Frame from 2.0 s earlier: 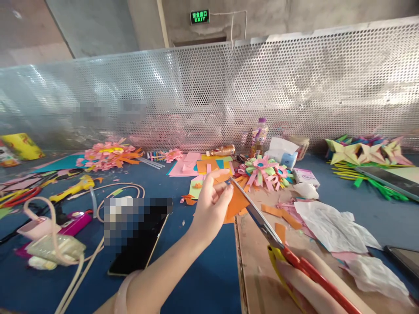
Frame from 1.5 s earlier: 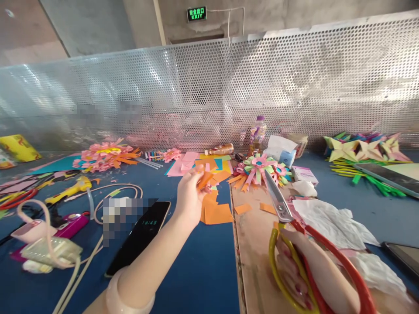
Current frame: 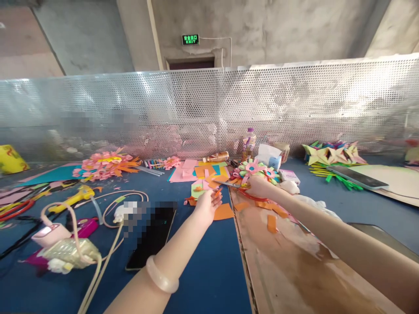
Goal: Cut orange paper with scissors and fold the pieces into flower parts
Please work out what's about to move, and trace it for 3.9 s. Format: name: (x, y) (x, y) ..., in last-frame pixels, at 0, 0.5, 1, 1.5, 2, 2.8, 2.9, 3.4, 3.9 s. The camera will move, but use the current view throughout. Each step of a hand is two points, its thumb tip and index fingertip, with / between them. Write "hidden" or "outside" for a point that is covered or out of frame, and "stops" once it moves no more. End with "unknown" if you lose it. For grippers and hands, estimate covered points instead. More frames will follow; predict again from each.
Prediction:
small orange paper strip: (215, 196) (218, 195) (220, 196) (221, 193) (236, 198) (240, 202) (238, 201) (237, 199) (240, 197)
left hand: (214, 191)/(217, 189) (218, 192)/(219, 191) (219, 192)/(221, 191) (224, 195)/(225, 188) (237, 198)/(237, 194) (239, 204)/(238, 197) (236, 202)/(236, 195) (234, 199)/(234, 194) (244, 202)/(238, 190)
right hand: (244, 190)/(249, 190) (262, 225)/(243, 219) (258, 228)/(239, 215) (260, 209)/(260, 213) (240, 195)/(239, 200) (245, 194)/(246, 199) (245, 196)/(246, 199) (244, 205)/(237, 202) (246, 198)/(245, 201)

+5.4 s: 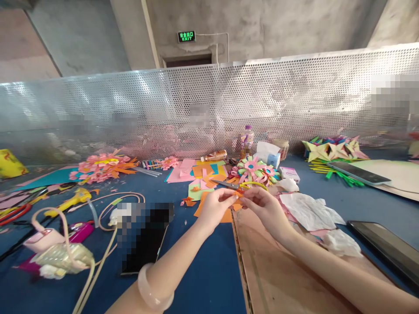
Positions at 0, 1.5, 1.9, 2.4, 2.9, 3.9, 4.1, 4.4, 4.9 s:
right hand: (244, 198)/(246, 197) (244, 197)/(236, 204) (239, 202)/(237, 210) (237, 205)/(241, 217) (237, 204)/(241, 215) (237, 204)/(244, 214) (238, 204)/(244, 214) (238, 204)/(245, 214) (244, 197)/(242, 212)

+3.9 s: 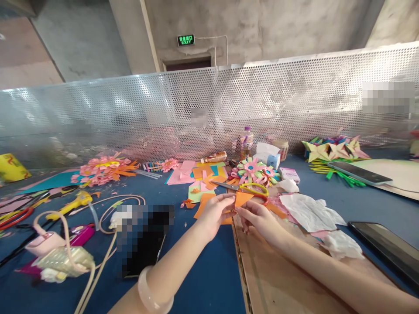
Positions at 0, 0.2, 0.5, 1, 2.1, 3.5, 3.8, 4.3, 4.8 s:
left hand: (235, 199)/(237, 198) (236, 199)/(237, 197) (235, 197)/(238, 199) (240, 201)/(240, 198) (234, 201)/(234, 200) (240, 200)/(236, 201) (239, 199)/(235, 201) (239, 198)/(233, 190) (238, 199)/(238, 196)
right hand: (236, 206)/(244, 215) (238, 206)/(244, 216) (238, 206)/(245, 216) (244, 199)/(241, 213) (243, 202)/(241, 208) (246, 198)/(242, 199) (246, 198)/(241, 199) (247, 197)/(246, 191) (246, 198)/(243, 198)

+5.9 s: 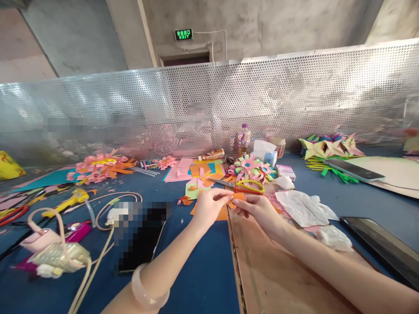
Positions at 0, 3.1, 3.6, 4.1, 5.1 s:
small orange paper strip: (237, 198) hidden (241, 233) (240, 230) (234, 189)

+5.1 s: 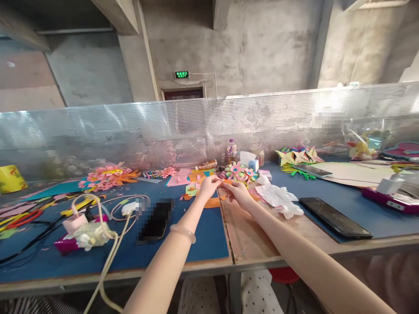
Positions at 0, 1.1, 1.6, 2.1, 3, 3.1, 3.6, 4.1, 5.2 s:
left hand: (224, 180)/(222, 183) (223, 184)/(223, 185) (222, 183)/(221, 185) (222, 185)/(221, 186) (222, 188)/(221, 188) (223, 188)/(221, 189) (223, 189)/(222, 189) (223, 189)/(222, 189) (222, 183)/(224, 184)

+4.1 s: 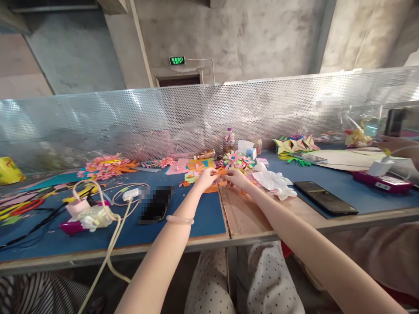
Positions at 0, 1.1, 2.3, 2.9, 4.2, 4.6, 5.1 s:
right hand: (221, 177)/(225, 179) (219, 175)/(222, 173) (227, 165)/(226, 169) (223, 171)/(222, 172) (225, 175)/(222, 173) stops

